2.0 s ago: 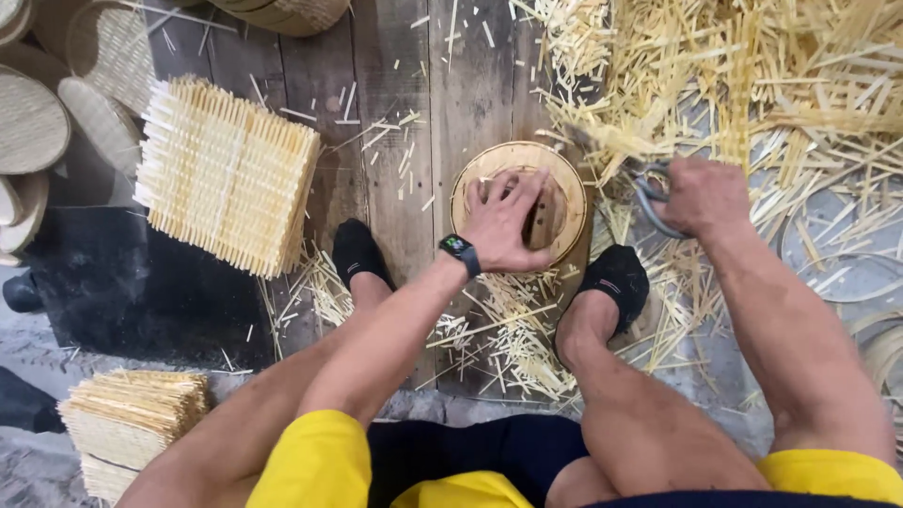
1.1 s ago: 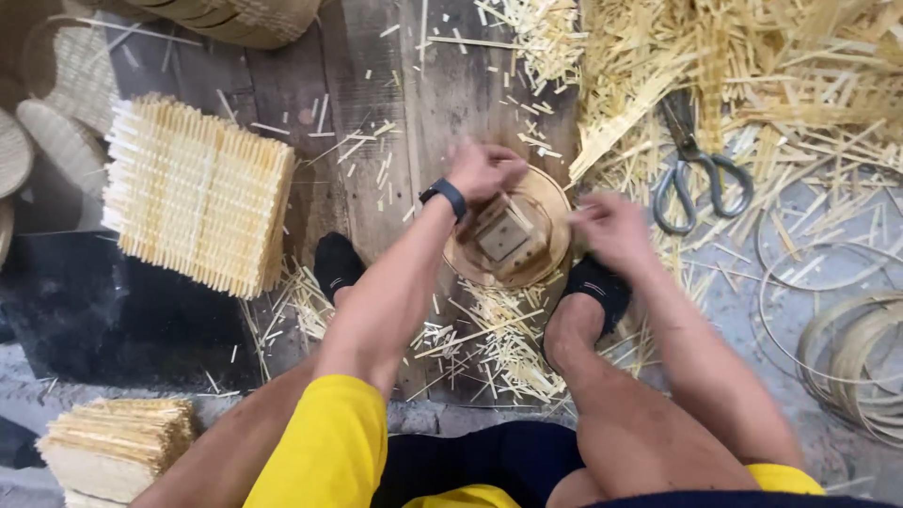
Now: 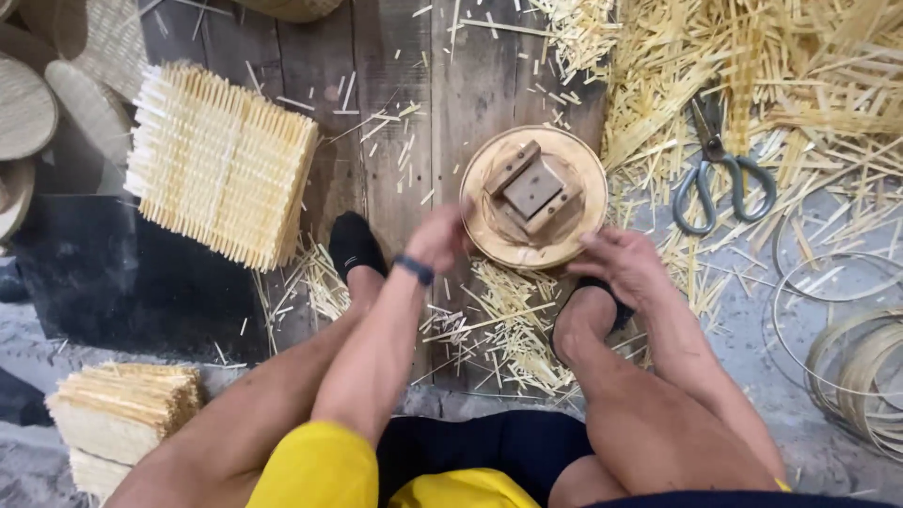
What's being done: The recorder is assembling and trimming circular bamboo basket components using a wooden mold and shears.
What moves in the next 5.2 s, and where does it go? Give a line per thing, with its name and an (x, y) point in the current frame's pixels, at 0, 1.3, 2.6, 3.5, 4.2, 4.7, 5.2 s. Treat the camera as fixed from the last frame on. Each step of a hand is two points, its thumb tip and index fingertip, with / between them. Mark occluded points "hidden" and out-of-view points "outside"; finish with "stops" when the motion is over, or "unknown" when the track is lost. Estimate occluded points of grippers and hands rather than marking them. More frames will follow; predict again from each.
round wooden mold with handle: (533, 195) (605, 209) (518, 173) hidden hidden hidden hidden
round woven bamboo tray: (533, 198) (480, 193) hidden hidden hidden hidden hidden
woven bamboo mat piece: (219, 164) (219, 164) (216, 158) (524, 158) stops
thin bamboo hoop: hidden hidden hidden (861, 324) outside outside (446, 446)
left hand: (474, 208)/(479, 209) (420, 193)/(435, 191) (305, 196)/(264, 176) (474, 195)/(459, 171) (472, 177)/(451, 159) (537, 178)/(543, 133) (535, 193)/(563, 201)
right hand: (591, 231)/(584, 224) (620, 236)/(617, 215) (579, 211)/(567, 211) (587, 183)/(597, 176) (831, 264)/(850, 261) outside (606, 269)/(653, 209)

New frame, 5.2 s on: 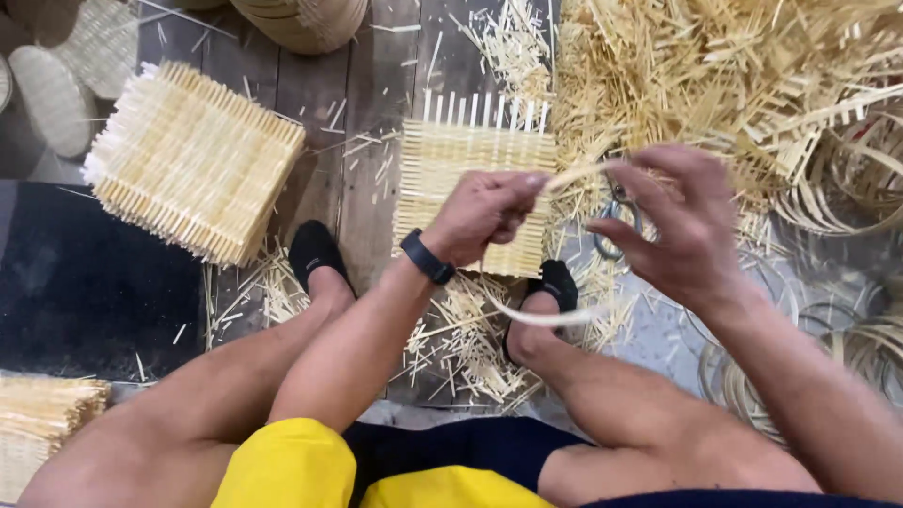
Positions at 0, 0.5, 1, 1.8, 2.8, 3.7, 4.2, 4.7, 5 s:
large metal shears: (615, 223) (615, 223) (615, 223) (615, 223) (615, 223) (615, 223) (615, 223) (615, 223) (636, 222)
woven bamboo mat piece: (473, 181) (473, 181) (473, 181) (473, 181) (473, 181) (510, 206) (492, 215) (497, 204) (519, 203)
thin bamboo hoop: (557, 240) (489, 290) (481, 197) (473, 206) (482, 209) (491, 189) (492, 192) hidden hidden
left hand: (531, 178)/(545, 191) (472, 144)/(487, 213) (426, 134)/(443, 146) (424, 197)/(417, 189) (436, 209)/(426, 199) (496, 144)/(499, 150) (491, 149)/(483, 156) (479, 239)/(490, 235) (528, 228)/(498, 178)
right hand: (593, 216)/(631, 163) (505, 199)/(533, 207) (629, 149)/(597, 169) (543, 206)/(549, 191) (551, 207)/(558, 204) (469, 237)/(472, 198) (527, 151)/(520, 162) (664, 253)/(667, 247) (621, 253)/(652, 231)

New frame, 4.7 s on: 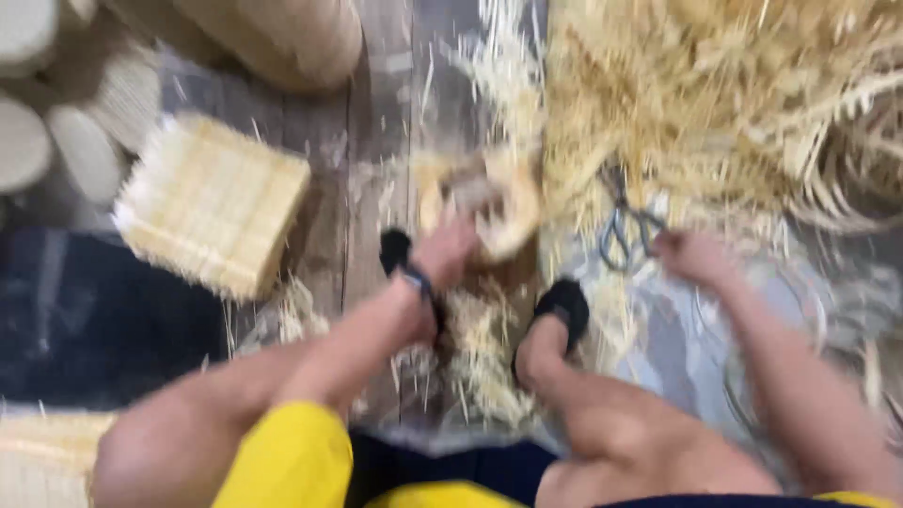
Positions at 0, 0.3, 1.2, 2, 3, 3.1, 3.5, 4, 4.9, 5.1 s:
large metal shears: (626, 220) (631, 210) (552, 227) (558, 222) (570, 205) (568, 201) (559, 203) (564, 197) (578, 208) (570, 196)
round wooden mold with handle: (483, 203) (494, 199) (493, 207) (498, 218) (492, 204) (491, 205) (501, 215) stops
woven bamboo mat piece: (480, 203) (512, 195) (496, 201) (501, 218) (493, 194) (491, 195) (504, 203) stops
left hand: (461, 240)/(472, 235) (509, 224)/(473, 177) (530, 214)/(491, 167) (526, 226)/(503, 178) (511, 239)/(492, 172) (509, 238)/(475, 173) (493, 250)/(504, 179) (519, 250)/(503, 178) (495, 253)/(518, 189) (494, 253)/(523, 190)
right hand: (660, 239)/(666, 232) (623, 243)/(654, 218) (540, 240)/(545, 260) (567, 228)/(589, 219) (578, 221)/(595, 213) (572, 219)/(594, 208) (568, 218)/(591, 202) (573, 215)/(596, 202) (579, 225)/(606, 217) (575, 214)/(604, 196)

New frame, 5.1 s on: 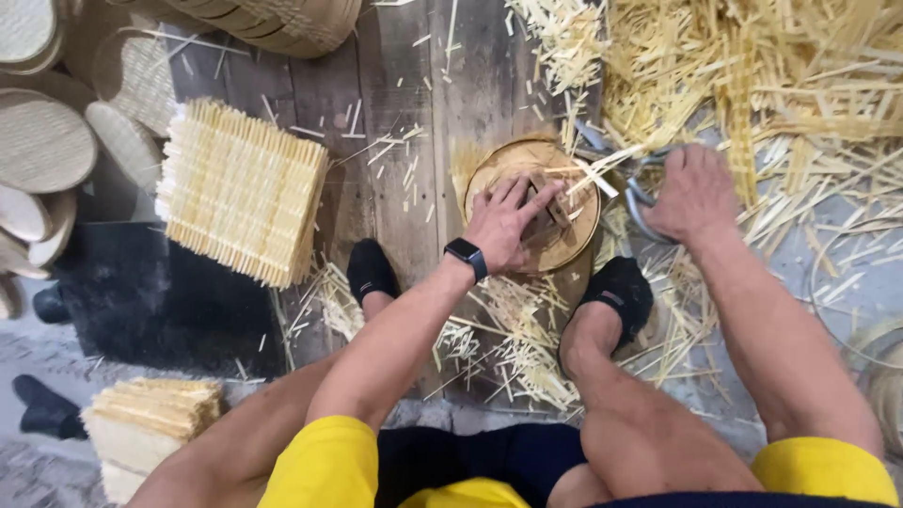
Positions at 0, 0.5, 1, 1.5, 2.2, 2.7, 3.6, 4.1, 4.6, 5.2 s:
large metal shears: (628, 172) (616, 182) (628, 182) (633, 171) (637, 185) (680, 170) (762, 172) stops
round wooden mold with handle: (535, 205) (533, 197) (526, 202) (529, 199) (533, 213) (530, 218) (535, 224) (545, 212) (534, 202) (581, 210)
woven bamboo mat piece: (531, 202) (530, 191) (525, 200) (529, 199) (532, 213) (527, 218) (536, 224) (546, 216) (534, 202) (521, 191)
left hand: (527, 250)/(558, 176) (568, 228)/(542, 163) (538, 252)/(557, 189) (545, 248)/(533, 163) (528, 257)/(559, 186) (515, 264)/(561, 196) (505, 165)/(500, 162) (484, 204)/(486, 204) (491, 232)/(493, 224) (472, 175)/(485, 178)
right hand: (637, 191)/(681, 163) (638, 202)/(667, 184) (647, 197)/(677, 182) (638, 196)/(676, 175) (652, 199)/(672, 183) (670, 188)/(696, 177) (594, 240)/(612, 233) (602, 238)/(600, 232) (581, 237)/(612, 213) (603, 213)/(609, 187)

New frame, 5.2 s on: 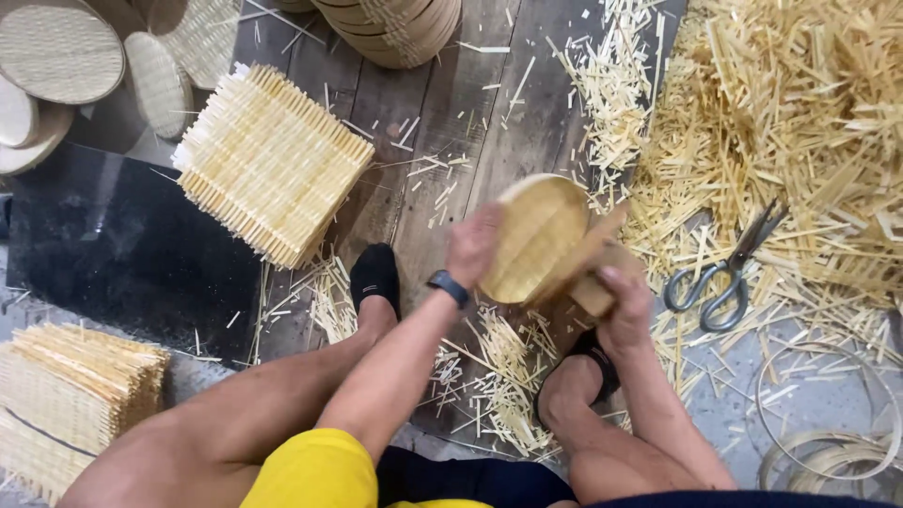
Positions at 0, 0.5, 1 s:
round wooden mold with handle: (586, 265) (657, 314) (541, 252)
woven bamboo mat piece: (531, 237) (542, 67) hidden
left hand: (494, 212)/(499, 218) (482, 157)/(488, 166) (463, 211)/(461, 204)
right hand: (608, 271)/(610, 253) (694, 332)/(682, 299) (596, 279)/(590, 267)

